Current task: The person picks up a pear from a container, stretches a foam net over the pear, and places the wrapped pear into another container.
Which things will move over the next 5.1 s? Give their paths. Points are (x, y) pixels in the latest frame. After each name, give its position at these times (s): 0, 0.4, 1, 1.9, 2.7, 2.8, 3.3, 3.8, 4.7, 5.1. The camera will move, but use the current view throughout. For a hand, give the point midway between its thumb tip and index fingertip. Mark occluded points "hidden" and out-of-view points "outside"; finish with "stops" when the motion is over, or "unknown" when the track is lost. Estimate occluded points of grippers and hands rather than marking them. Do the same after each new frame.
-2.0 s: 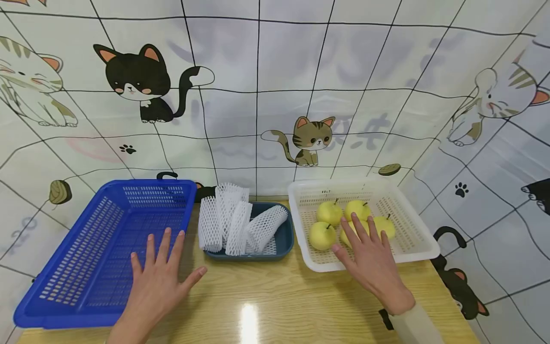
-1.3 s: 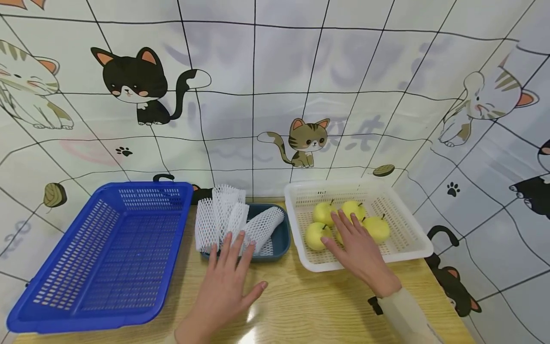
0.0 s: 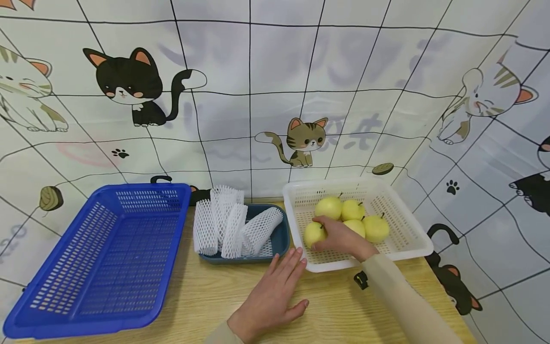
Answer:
yellow pear: (315, 234) (317, 232) (332, 230) (297, 279) (263, 297) (263, 297) (259, 303) (259, 303) (267, 299) (268, 298)
left hand: (310, 281) (309, 281) (304, 275) (248, 262) (253, 285) stops
right hand: (317, 234) (318, 231) (334, 226) (301, 273) (264, 287) (263, 286) (266, 285) (265, 292) (273, 288) (274, 289)

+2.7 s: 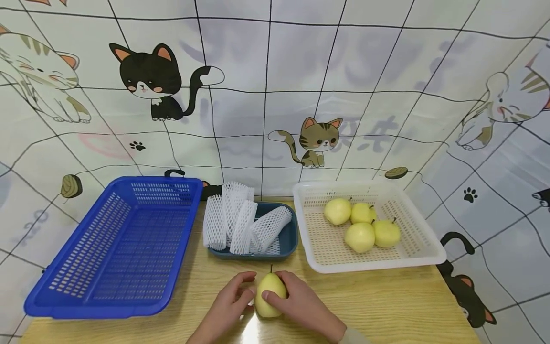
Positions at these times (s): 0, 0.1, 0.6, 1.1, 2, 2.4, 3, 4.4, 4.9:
white foam net sleeve: (243, 227) (243, 227) (243, 227) (243, 227) (243, 227) (243, 227) (243, 227) (247, 226) (258, 237)
left hand: (260, 282) (259, 282) (261, 285) (260, 284) (258, 284) (257, 283) (252, 260) (238, 223) (249, 232)
right hand: (271, 285) (270, 284) (272, 283) (272, 290) (279, 287) (281, 288) (290, 287) (272, 252) (263, 239)

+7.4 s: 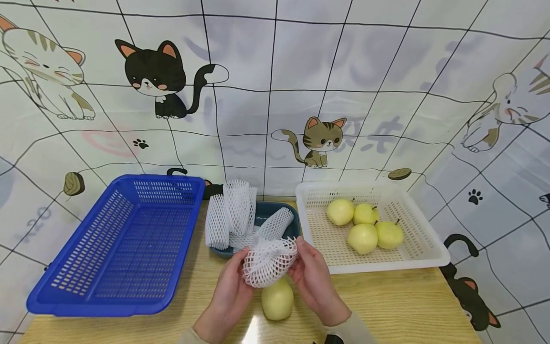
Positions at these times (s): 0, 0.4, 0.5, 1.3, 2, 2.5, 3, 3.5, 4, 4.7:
yellow pear: (277, 300) (277, 300) (277, 300) (277, 300) (277, 311) (276, 313) (276, 313) (271, 319) (263, 324) (266, 311)
white foam net sleeve: (269, 262) (271, 262) (271, 263) (278, 272) (277, 277) (276, 265) (279, 266) (278, 278) stops
left hand: (256, 246) (255, 269) (255, 275) (271, 277) (270, 288) (269, 275) (270, 283) (264, 297) (270, 312) (273, 305)
right hand: (296, 241) (292, 269) (292, 274) (291, 282) (291, 290) (290, 278) (297, 284) (292, 303) (286, 303) (284, 310)

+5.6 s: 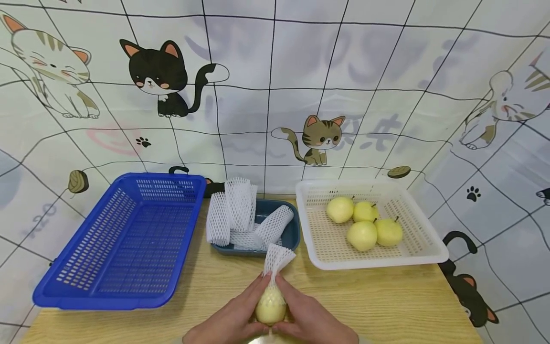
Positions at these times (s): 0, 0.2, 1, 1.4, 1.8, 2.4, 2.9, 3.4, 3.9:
yellow pear: (271, 306) (271, 304) (274, 294) (274, 293) (271, 293) (272, 288) (270, 289) (262, 289) (261, 290)
white foam net sleeve: (274, 280) (274, 279) (276, 276) (276, 276) (272, 277) (270, 273) (269, 274) (261, 273) (263, 275)
left hand: (273, 300) (274, 300) (270, 293) (267, 294) (263, 295) (270, 289) (260, 289) (266, 278) (268, 289)
right hand: (275, 301) (277, 300) (285, 298) (286, 305) (283, 305) (282, 296) (276, 301) (274, 296) (283, 276)

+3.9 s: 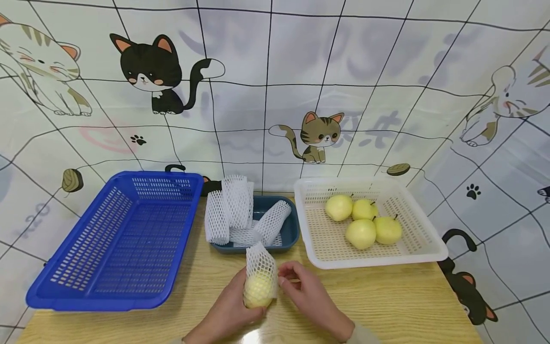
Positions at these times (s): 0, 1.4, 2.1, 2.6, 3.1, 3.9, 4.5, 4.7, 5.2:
yellow pear: (259, 290) (259, 285) (267, 281) (266, 274) (262, 273) (271, 266) (277, 259) (277, 260) (262, 266)
white foam net sleeve: (260, 274) (260, 274) (266, 271) (266, 267) (262, 268) (269, 263) (276, 259) (277, 259) (261, 264)
left hand: (266, 289) (262, 280) (267, 281) (267, 278) (259, 279) (263, 272) (269, 290) (261, 284) (258, 255)
right hand: (281, 275) (281, 277) (275, 282) (277, 280) (275, 292) (283, 255) (290, 252) (290, 253) (275, 264)

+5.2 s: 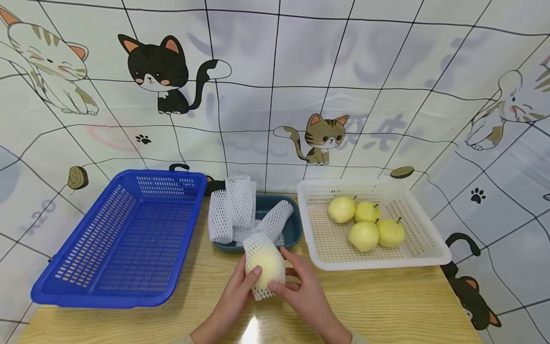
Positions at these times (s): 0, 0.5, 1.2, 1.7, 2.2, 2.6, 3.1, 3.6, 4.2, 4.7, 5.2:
yellow pear: (265, 267) (258, 266) (255, 261) (248, 260) (209, 235) (157, 225) (130, 219) (153, 204) (151, 198) (150, 203) (149, 205)
white foam net sleeve: (264, 265) (259, 264) (255, 263) (249, 261) (210, 236) (158, 226) (131, 220) (154, 206) (151, 202) (150, 206) (150, 208)
left hand: (261, 255) (262, 257) (259, 256) (252, 254) (214, 230) (162, 220) (133, 213) (156, 204) (150, 201) (147, 209) (148, 210)
right hand: (278, 265) (274, 276) (274, 284) (281, 275) (253, 271) (211, 260) (184, 256) (181, 261) stops

